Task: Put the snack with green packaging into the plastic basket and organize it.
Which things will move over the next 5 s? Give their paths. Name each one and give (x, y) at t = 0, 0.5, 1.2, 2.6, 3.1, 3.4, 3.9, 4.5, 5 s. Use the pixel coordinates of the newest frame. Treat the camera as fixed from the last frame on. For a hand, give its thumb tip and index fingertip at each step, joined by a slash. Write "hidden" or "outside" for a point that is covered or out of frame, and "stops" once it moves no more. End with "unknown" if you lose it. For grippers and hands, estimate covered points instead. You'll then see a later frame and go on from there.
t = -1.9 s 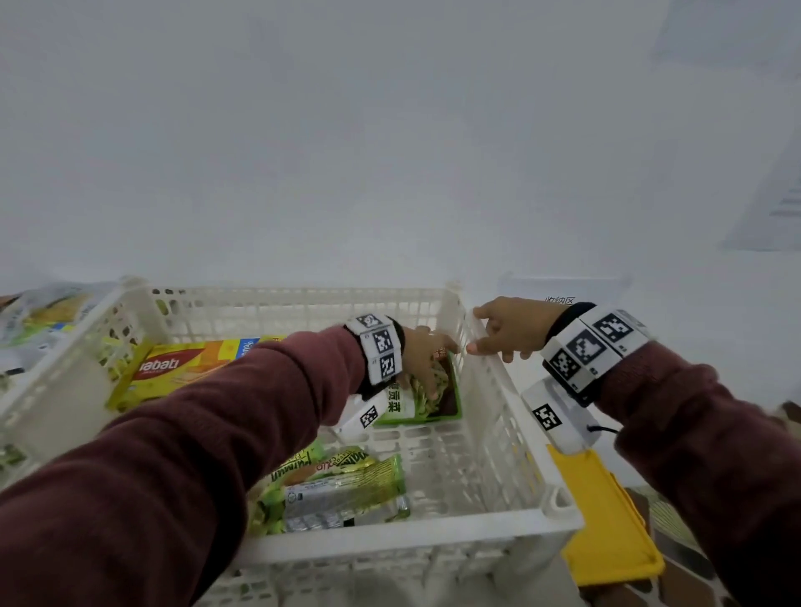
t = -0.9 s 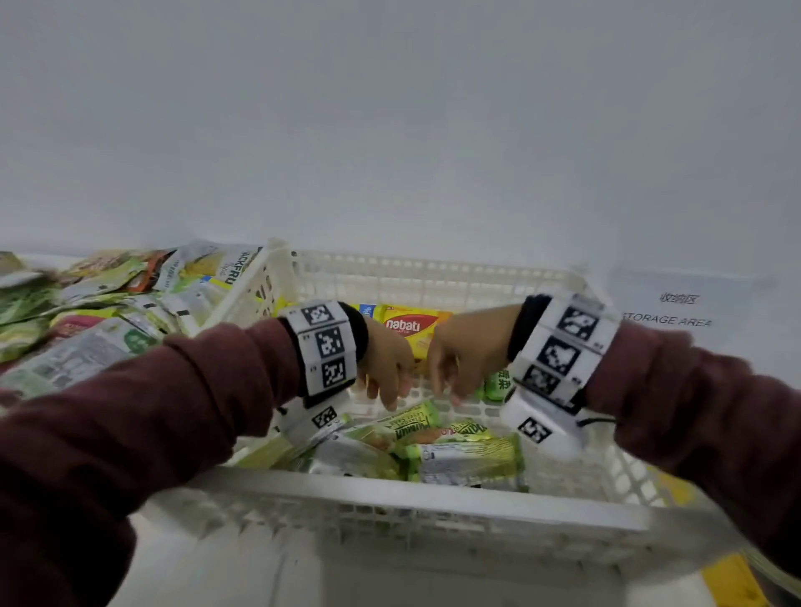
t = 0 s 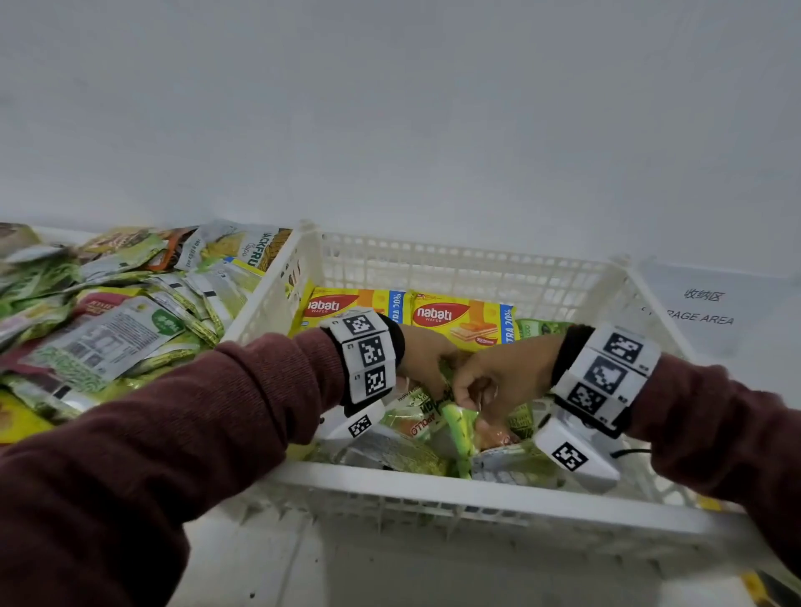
green Pandan cake packet: (416, 407) (397, 353) (392, 391) (342, 374) (329, 380) (338, 383) stops
green Pandan cake packet: (486, 429) (489, 376) (452, 385) (406, 384) (427, 382) (413, 389) (391, 381) (419, 385) (419, 385)
green Pandan cake packet: hidden (314, 443) (314, 443) (314, 443) (314, 443) (314, 443) (314, 443) (326, 416) (360, 364)
green Pandan cake packet: (513, 466) (513, 466) (513, 466) (513, 466) (513, 466) (513, 466) (513, 466) (472, 457) (473, 424)
left hand: (446, 392)/(457, 364) (394, 317)/(409, 287) (364, 405)/(390, 369) (333, 409)/(379, 372) (337, 405)/(346, 368) (360, 432)/(339, 402) (345, 420)/(328, 401) (341, 379)/(334, 377) (371, 331)/(360, 344)
right hand: (476, 424)/(472, 410) (457, 359)/(459, 347) (464, 396)/(435, 364) (423, 381)/(407, 361) (453, 364)/(477, 345) (450, 397)/(419, 373) (421, 426)/(395, 371) (459, 484)/(420, 440) (449, 423)/(426, 408)

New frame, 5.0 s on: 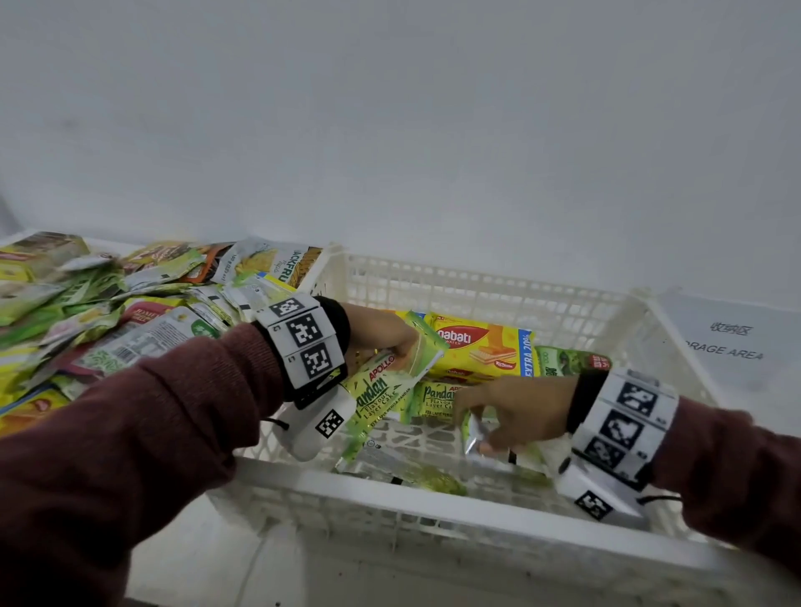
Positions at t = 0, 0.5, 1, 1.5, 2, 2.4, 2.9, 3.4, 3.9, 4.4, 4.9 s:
green Pandan cake packet: (389, 380) (394, 352) (387, 379) (387, 387) (393, 390) (382, 409) (356, 380) stops
green Pandan cake packet: (498, 446) (485, 379) (466, 378) (458, 394) (461, 394) (461, 376) (461, 376) hidden hidden hidden hidden
green Pandan cake packet: (403, 469) (403, 469) (403, 469) (403, 469) (403, 469) (403, 469) (408, 426) (377, 426) (336, 421) (368, 439) (330, 432)
left hand: (400, 350)/(391, 361) (412, 349)/(412, 322) (376, 372)/(379, 371) (383, 362)/(372, 363) (382, 384)/(384, 372) (403, 392)/(402, 386) (410, 344)/(411, 338) (296, 291)/(287, 277) (311, 303)/(313, 276) (310, 302)/(316, 278) (310, 298)/(309, 295)
right hand: (474, 443)/(451, 428) (487, 363)/(506, 355) (487, 386)/(470, 361) (478, 407)/(470, 384) (455, 447)/(433, 381) (427, 472)/(398, 430) (424, 409)/(410, 416) (380, 433)/(371, 409) (332, 424)/(332, 409) (394, 419)/(391, 409) (348, 424)/(301, 416)

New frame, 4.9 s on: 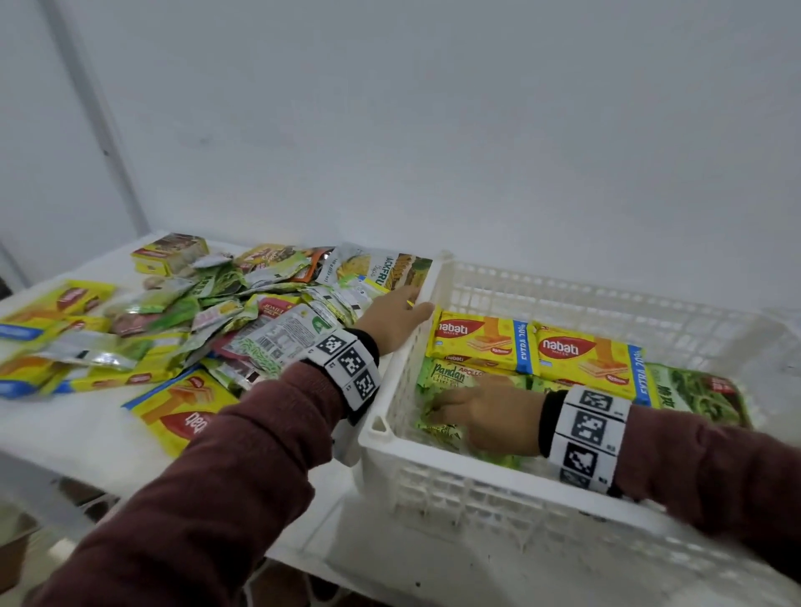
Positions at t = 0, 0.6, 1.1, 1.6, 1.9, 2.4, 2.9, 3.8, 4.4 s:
small bunch of green Pandan packets: hidden hidden (240, 260) (276, 261) (286, 266) (280, 252) (231, 212) (206, 286) (195, 293)
bunch of green and silver Pandan packets: hidden hidden hidden (330, 294) (333, 292) (339, 273) (328, 298) (292, 246) (287, 254)
left hand: (433, 301)/(425, 297) (324, 330)/(331, 332) (225, 259)/(233, 249) (266, 288)/(277, 251) (272, 292)/(285, 261) (260, 262)/(261, 253) (225, 235)/(209, 229) (179, 283)/(188, 276) (173, 283)/(178, 273)
right hand: (468, 422)/(419, 411) (448, 374)/(407, 370) (292, 261)/(298, 230) (331, 324)/(336, 279) (339, 307)/(345, 291) (336, 285)/(346, 269) (336, 328)/(327, 286) (284, 266)/(302, 240) (279, 279)/(300, 247)

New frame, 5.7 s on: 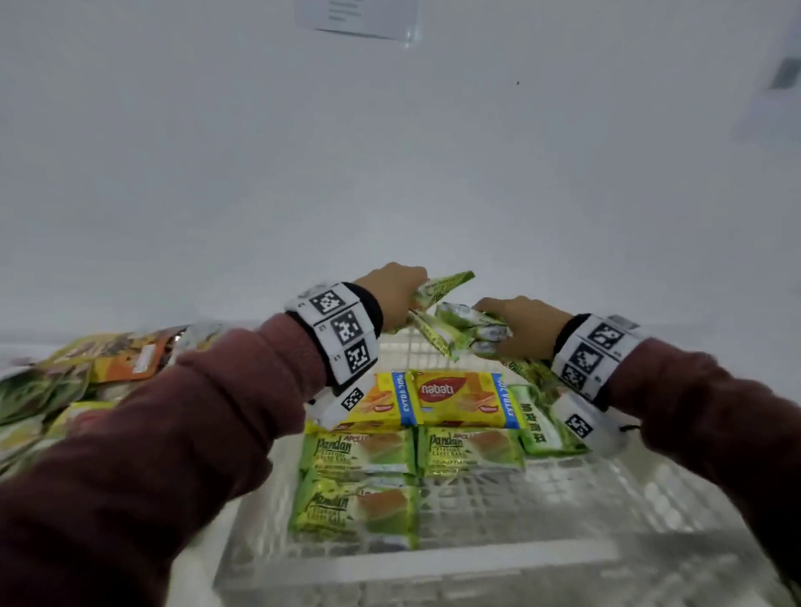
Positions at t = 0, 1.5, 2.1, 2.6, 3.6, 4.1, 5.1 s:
green Pandan cake packet: hidden (471, 475) (467, 495) (483, 498) stops
green Pandan cake packet: hidden (413, 428) (422, 434) (432, 381) (443, 359) (469, 424) (404, 543)
green Pandan cake packet: hidden hidden hidden (456, 391) (484, 379) (501, 371) (503, 535)
left hand: (408, 303)/(417, 289) (409, 419)/(423, 403) (406, 421)/(425, 406) (411, 388)/(421, 387) (426, 338)/(427, 327) (423, 395)/(461, 394) (389, 529)/(379, 531)
right hand: (475, 344)/(473, 316) (506, 494)/(472, 472) (470, 504)/(440, 481) (459, 400)/(449, 378) (494, 361)/(477, 351) (528, 360)/(518, 349) (512, 527)/(503, 515)

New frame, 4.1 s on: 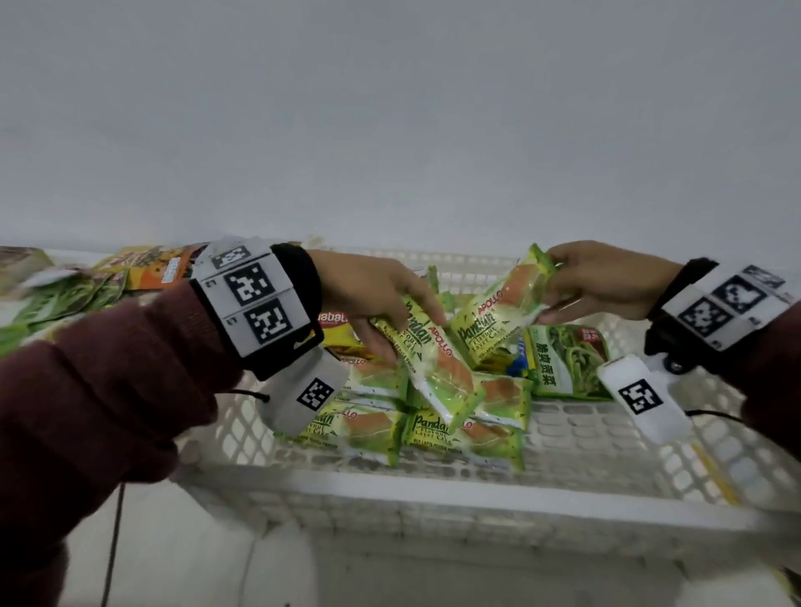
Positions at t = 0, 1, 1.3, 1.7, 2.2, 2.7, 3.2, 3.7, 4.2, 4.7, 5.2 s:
green Pandan cake packet: (432, 359) (369, 464) (366, 460) (360, 464) (352, 460) (332, 459) stops
green Pandan cake packet: (502, 307) (472, 471) (461, 471) (458, 472) (467, 472) stops
green Pandan cake packet: hidden (404, 317) (404, 317) (404, 317) (404, 317) (429, 310) (428, 305) (387, 300) (375, 320) (367, 380) (367, 417)
green Pandan cake packet: hidden (470, 336) (470, 336) (470, 336) (470, 336) (452, 329) (448, 329) (483, 304) (481, 322) (459, 383) (465, 430)
left hand: (405, 325)/(446, 327) (368, 448)/(357, 449) (357, 436)/(358, 432) (377, 432)/(378, 414) (378, 435)/(377, 414) (411, 318)/(415, 292) (400, 307)/(446, 277) (385, 257)/(395, 248) (373, 284)/(382, 287) (373, 358)/(383, 349) (357, 381)/(362, 364)
right hand: (540, 297)/(529, 283) (490, 465)/(480, 453) (484, 451)/(485, 464) (436, 471)/(397, 422) (441, 414)/(409, 385) (468, 326)/(464, 312) (472, 321)/(452, 307) (467, 292)/(480, 300) (462, 297)/(458, 302) (466, 361)/(468, 340) (486, 417)/(505, 401)

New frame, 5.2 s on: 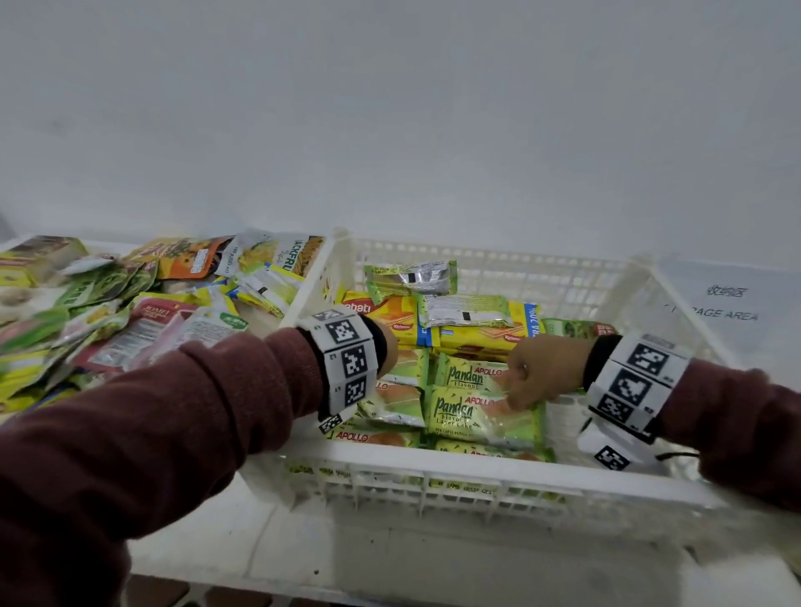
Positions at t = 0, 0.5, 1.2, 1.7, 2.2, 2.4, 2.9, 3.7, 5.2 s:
green Pandan cake packet: (388, 403) (397, 405) (370, 400) stops
green Pandan cake packet: (412, 278) (412, 278) (432, 268) (419, 265) (408, 258) (404, 284) (412, 300) (384, 377) hidden
green Pandan cake packet: (464, 310) (464, 310) (458, 311) (425, 299) (484, 257) (495, 284) (507, 306) (495, 379) (469, 363)
left hand: (380, 367)/(384, 352) (388, 395)/(404, 378) (409, 279)/(411, 274) (394, 278)/(402, 264) (391, 256)/(410, 244) (392, 265)/(407, 271) (398, 318)/(399, 305) (379, 360)/(392, 356) unknown
right hand: (504, 405)/(523, 389) (490, 442)/(434, 415) (459, 326)/(442, 302) (433, 317)/(408, 292) (493, 240)/(475, 234) (506, 264)/(501, 258) (525, 293)/(529, 266) (516, 378)/(522, 357) (505, 456)/(439, 386)

